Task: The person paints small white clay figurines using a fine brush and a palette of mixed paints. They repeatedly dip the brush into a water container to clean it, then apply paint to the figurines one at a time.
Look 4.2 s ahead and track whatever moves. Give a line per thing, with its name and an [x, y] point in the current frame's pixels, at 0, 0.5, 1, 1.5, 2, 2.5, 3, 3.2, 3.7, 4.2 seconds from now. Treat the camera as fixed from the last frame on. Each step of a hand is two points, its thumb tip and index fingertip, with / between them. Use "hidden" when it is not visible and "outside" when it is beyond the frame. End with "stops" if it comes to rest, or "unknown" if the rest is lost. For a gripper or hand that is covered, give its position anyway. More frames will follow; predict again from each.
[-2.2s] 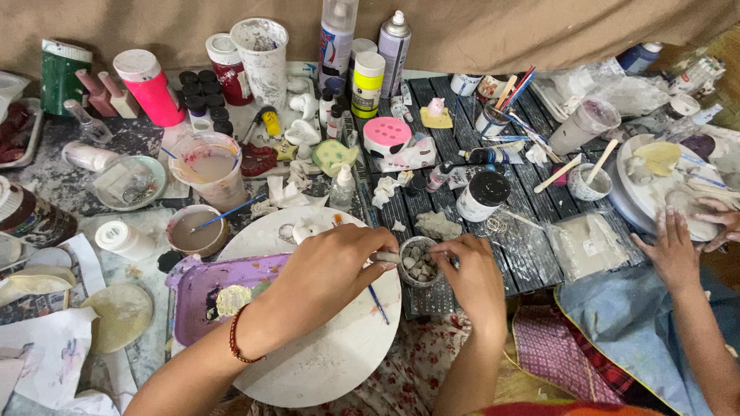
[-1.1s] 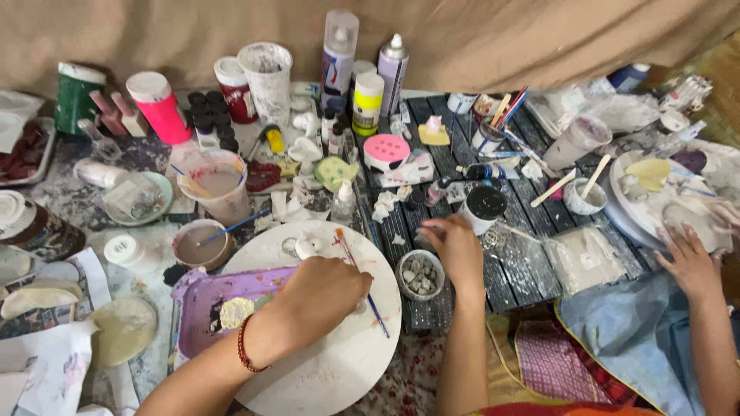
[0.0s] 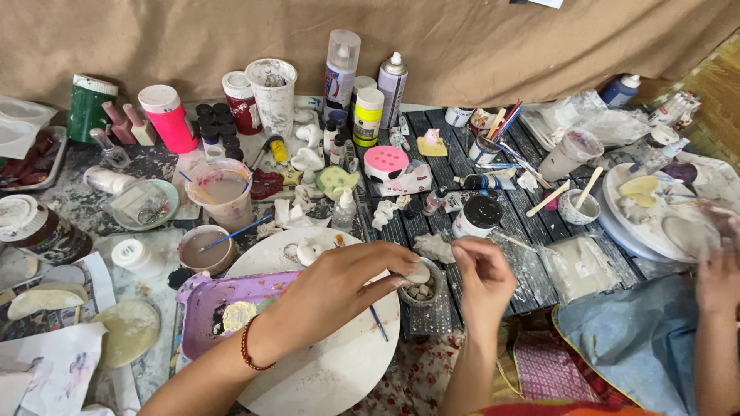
small gray clay piece: [417, 274] [426, 286] [422, 290] [420, 290] [394, 264] [306, 225] [264, 224] [228, 195] [269, 198] [292, 194]
left hand: [400, 287]/[409, 270] [404, 296]/[415, 280] [402, 298]/[416, 279] [402, 299]/[417, 276] [383, 277]/[396, 251] [305, 234]/[301, 214] [265, 236]/[260, 208] [222, 214]/[222, 186] [263, 212]/[268, 176] [270, 205]/[265, 159]
right hand: [455, 250]/[461, 245] [460, 315]/[467, 311] [449, 321]/[462, 319] [442, 315]/[467, 316] [403, 312]/[408, 304] [361, 327]/[359, 318] [316, 273]/[314, 264] [291, 242]/[292, 232] [311, 197]/[299, 181] [311, 195]/[311, 183]

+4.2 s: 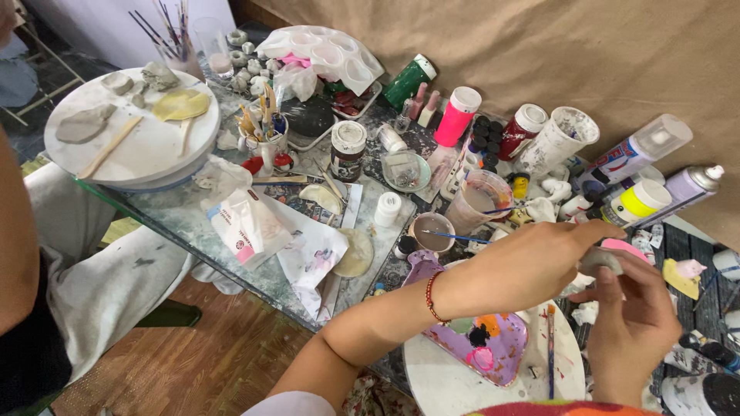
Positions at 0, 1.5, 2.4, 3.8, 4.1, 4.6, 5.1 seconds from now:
small gray clay piece: [600, 262] [635, 287] [530, 293] [513, 315] [507, 313] stops
left hand: [583, 262]/[623, 225] [621, 300]/[627, 276] [523, 308]/[522, 298] [505, 337]/[512, 321] [505, 326]/[507, 319] [499, 328]/[508, 319] [495, 325]/[495, 305]
right hand: [607, 271]/[613, 260] [648, 300]/[649, 294] [538, 310]/[546, 299] [521, 330]/[530, 311] [513, 330]/[524, 310] stops

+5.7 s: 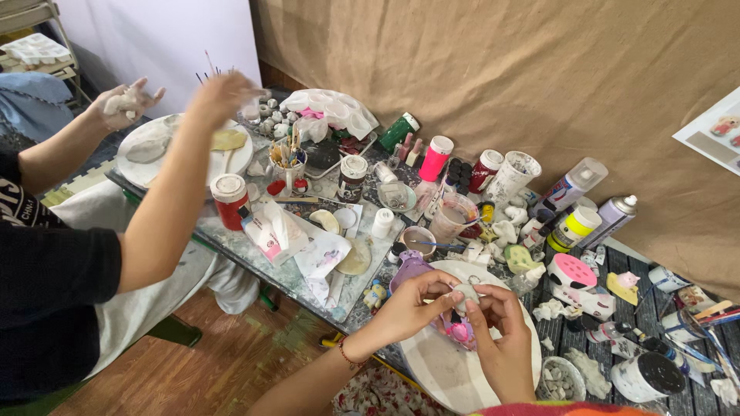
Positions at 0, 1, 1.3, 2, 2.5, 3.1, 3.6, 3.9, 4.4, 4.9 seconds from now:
small gray clay piece: [465, 296] [453, 290] [450, 290] [447, 289] [436, 283] [435, 280] [432, 271] [428, 266] [417, 261] [418, 258]
left hand: [458, 298]/[462, 293] [449, 295]/[452, 285] [447, 292]/[450, 287] [440, 294]/[445, 285] [434, 289]/[432, 287] [428, 290]/[434, 279] [428, 283]/[426, 269] [423, 277]/[422, 268] [414, 268]/[412, 259] [413, 265]/[411, 259]
right hand: [469, 307]/[478, 290] [457, 303]/[465, 286] [455, 304]/[463, 287] [452, 302]/[461, 282] [443, 295]/[450, 277] [442, 288]/[447, 272] [439, 277]/[442, 267] [434, 273]/[438, 265] [425, 268]/[428, 260] [428, 264]/[431, 256]

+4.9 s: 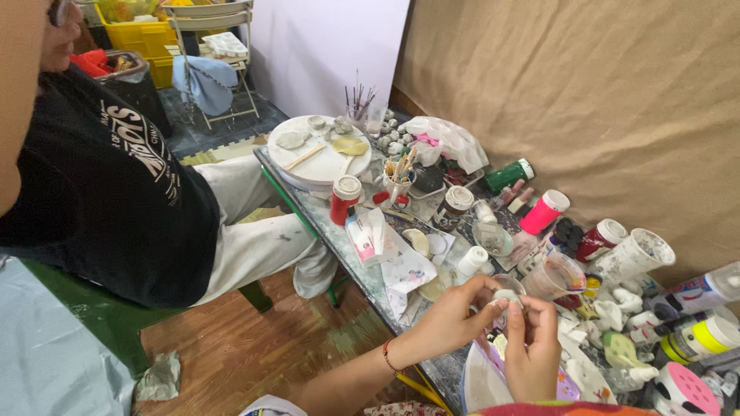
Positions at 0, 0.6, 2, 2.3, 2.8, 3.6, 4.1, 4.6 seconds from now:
small gray clay piece: [506, 299] [514, 302] [505, 304] [504, 304] [503, 303] [403, 235] [386, 213] [399, 217]
left hand: [504, 305]/[501, 298] [512, 310]/[510, 292] [501, 312]/[501, 300] [501, 311]/[501, 299] [497, 310]/[498, 299] [403, 236]/[401, 231] [385, 209]/[388, 208] [397, 213]/[401, 212]
right hand: [515, 309]/[519, 301] [523, 311]/[527, 303] [511, 312]/[519, 308] [510, 311]/[517, 307] [508, 311]/[514, 307] [403, 213]/[398, 208] [393, 191]/[385, 202] [405, 183]/[397, 195]

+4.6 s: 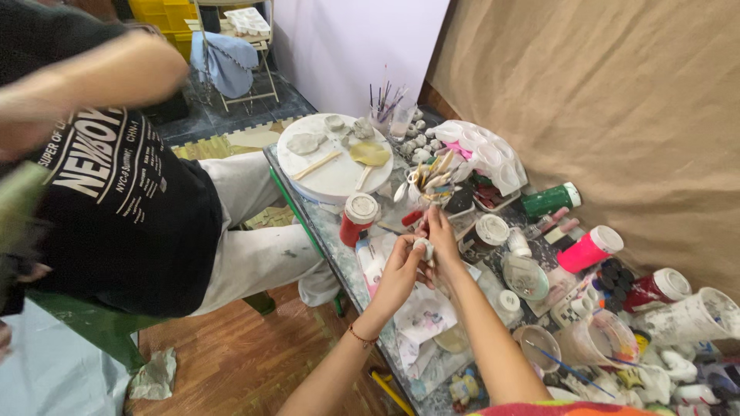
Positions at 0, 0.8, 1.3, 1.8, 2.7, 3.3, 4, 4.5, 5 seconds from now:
small gray clay piece: [423, 247] [500, 313] outside hidden hidden hidden hidden hidden hidden
white tool mug with red heart: [425, 196] [675, 353] outside outside outside outside outside outside outside
left hand: [421, 244]/[426, 241] [502, 318]/[488, 332] outside outside outside/[644, 381] outside outside outside outside
right hand: [434, 206]/[424, 218] [680, 365]/[656, 382] outside outside outside outside outside outside outside

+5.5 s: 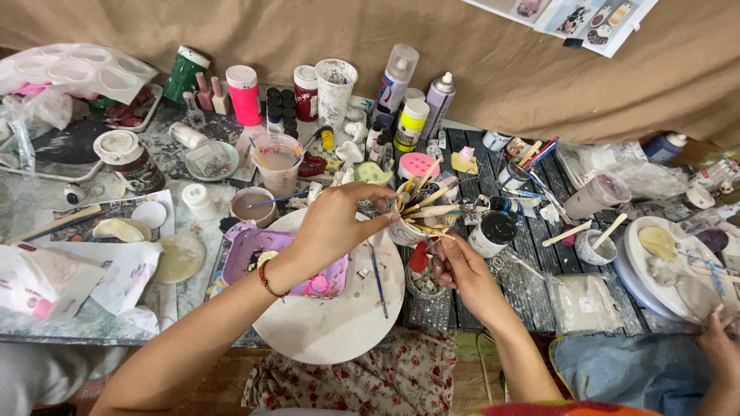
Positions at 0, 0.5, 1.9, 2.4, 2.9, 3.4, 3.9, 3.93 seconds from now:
white tool mug with red heart: [414, 225] [420, 231] [415, 262] [426, 265] [446, 277] [446, 290] [437, 297] [437, 297]
yellow sculpting tool: hidden hidden [359, 186] [386, 223] [403, 244] [395, 237] [384, 263] [379, 262]
left hand: [390, 222]/[390, 196] [400, 250]/[401, 220] [385, 198]/[388, 191] [409, 245]/[424, 226] [436, 282]/[424, 266] [422, 253]/[430, 248] [407, 278]/[420, 260] [405, 275]/[418, 258]
right hand: [448, 241]/[439, 259] [456, 245]/[447, 265] [460, 278]/[451, 293] [480, 279]/[465, 283] [492, 281]/[471, 281] [504, 298]/[485, 288] [494, 303]/[476, 302] [493, 303]/[474, 302]

